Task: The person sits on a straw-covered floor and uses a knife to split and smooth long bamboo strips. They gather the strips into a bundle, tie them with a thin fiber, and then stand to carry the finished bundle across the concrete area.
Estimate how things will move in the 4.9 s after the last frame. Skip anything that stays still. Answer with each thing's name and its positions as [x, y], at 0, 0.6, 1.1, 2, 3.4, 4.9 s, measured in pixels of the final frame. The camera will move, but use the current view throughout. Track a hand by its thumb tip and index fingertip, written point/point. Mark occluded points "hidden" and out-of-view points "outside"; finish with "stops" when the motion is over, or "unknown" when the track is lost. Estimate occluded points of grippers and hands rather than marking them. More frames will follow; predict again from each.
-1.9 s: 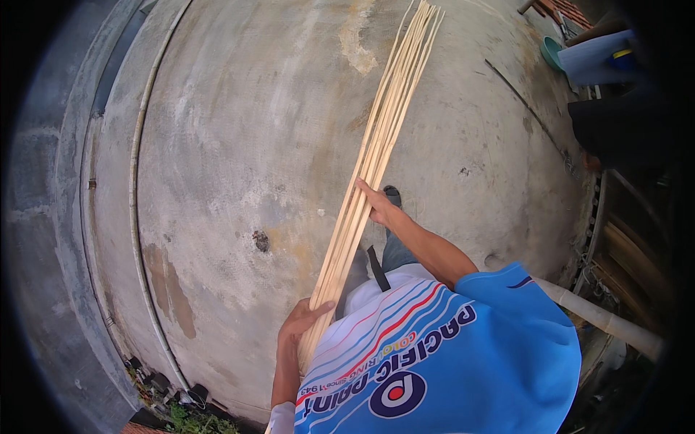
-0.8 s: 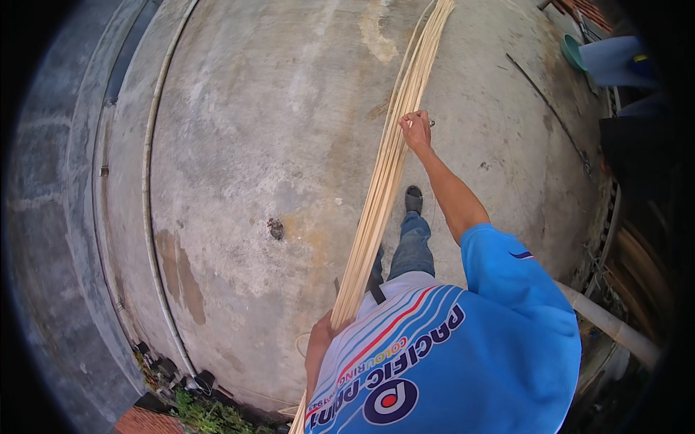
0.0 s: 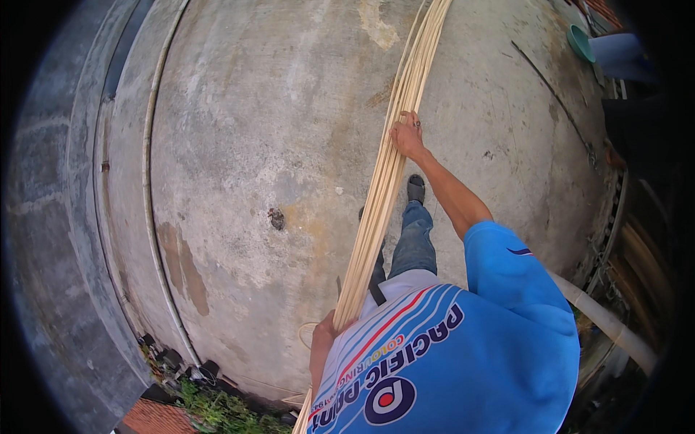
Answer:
tied bundle of bamboo strips: [378, 202] [380, 205] [380, 208] [378, 210] [378, 200] [370, 251]
left hand: [354, 321]/[348, 313] [355, 321]/[348, 313] [357, 315]/[350, 308] [357, 319]/[349, 310] [344, 306]/[346, 302] [348, 297]/[344, 294]
right hand: [388, 131]/[394, 132] [367, 154]/[376, 154] [390, 160]/[391, 159] [393, 146]/[399, 145] [389, 170]/[385, 180] [376, 187]/[379, 184]

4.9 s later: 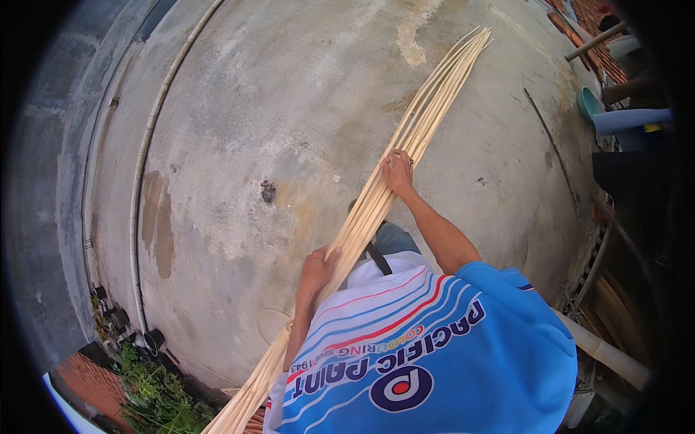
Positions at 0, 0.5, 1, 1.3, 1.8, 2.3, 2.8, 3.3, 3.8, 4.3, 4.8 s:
tied bundle of bamboo strips: [366, 215] [349, 242] [334, 274] [326, 274] [305, 303] [298, 318] [294, 319] [304, 302] [347, 250] [360, 236] [390, 195]
left hand: [338, 250]/[332, 251] [344, 245]/[333, 247] [280, 381]/[278, 365] [253, 374]/[249, 368] [259, 345]/[259, 342] [273, 340]/[268, 335] [275, 339]/[273, 333] [267, 346]/[265, 336] [275, 361]/[282, 348] [272, 364]/[262, 353] [309, 319]/[299, 311]
right hand: [382, 162]/[386, 161] [365, 196]/[354, 204] [367, 198]/[359, 204] [369, 197]/[367, 200] [254, 335]/[254, 330] [229, 406]/[223, 402] [211, 358]/[213, 353] [273, 309]/[276, 305] [308, 321]/[288, 313] [317, 312]/[300, 307] [355, 249]/[342, 243]

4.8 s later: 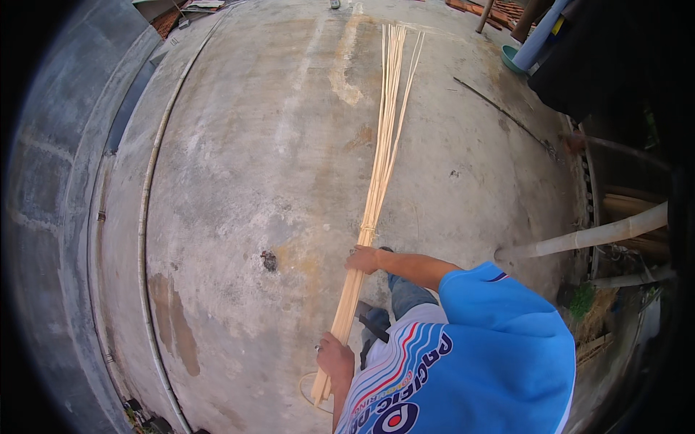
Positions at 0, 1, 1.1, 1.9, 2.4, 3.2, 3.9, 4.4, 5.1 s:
tied bundle of bamboo strips: [374, 206] [371, 183] [371, 179] [387, 158] [389, 140] [401, 142] [407, 163] [416, 177] [417, 201]
left hand: [343, 348]/[330, 342] [346, 359]/[332, 354] [351, 354]/[336, 349] [383, 316]/[361, 307] [388, 280]/[384, 292] [347, 283]/[350, 285] [317, 337]/[319, 337] [319, 354]/[319, 354] [344, 344]/[345, 343]
right hand: [363, 271]/[350, 270] [355, 214]/[362, 218] [357, 210]/[364, 215] [385, 188]/[381, 194] [396, 169]/[391, 183] [388, 250]/[388, 255] [395, 279]/[399, 285] [402, 289]/[405, 296] [432, 334]/[431, 337]

